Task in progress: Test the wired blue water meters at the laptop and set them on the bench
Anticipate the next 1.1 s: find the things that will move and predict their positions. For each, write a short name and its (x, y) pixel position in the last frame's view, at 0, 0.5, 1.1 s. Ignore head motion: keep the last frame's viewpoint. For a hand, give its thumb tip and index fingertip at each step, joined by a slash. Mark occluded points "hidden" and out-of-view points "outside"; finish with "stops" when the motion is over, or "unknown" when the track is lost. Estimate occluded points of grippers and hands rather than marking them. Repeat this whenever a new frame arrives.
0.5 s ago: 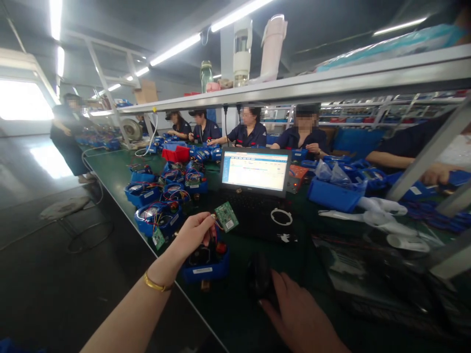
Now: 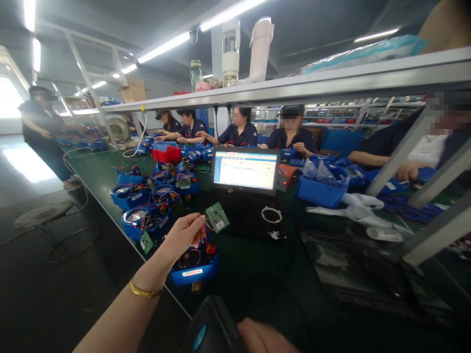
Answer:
green circuit board with wires: (216, 217) (215, 217) (221, 248)
black barcode scanner: (251, 277) (255, 276) (253, 267)
black computer mouse: (379, 272) (379, 272) (365, 260)
left hand: (207, 217)/(203, 232) (207, 216)/(203, 232) (201, 223)/(199, 246)

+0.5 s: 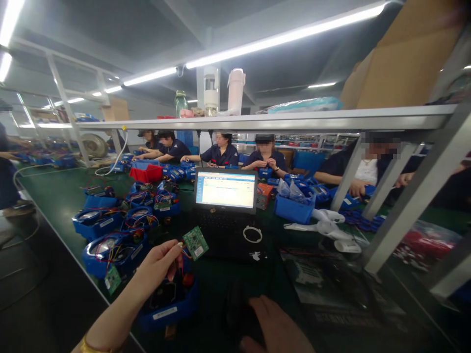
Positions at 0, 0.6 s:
green circuit board with wires: (196, 242) (201, 278)
black barcode scanner: (236, 307) (235, 296)
black computer mouse: (347, 278) (337, 275)
left hand: (187, 242)/(183, 261) (181, 250)/(178, 277)
right hand: (251, 338)/(247, 303) (332, 279)/(331, 263)

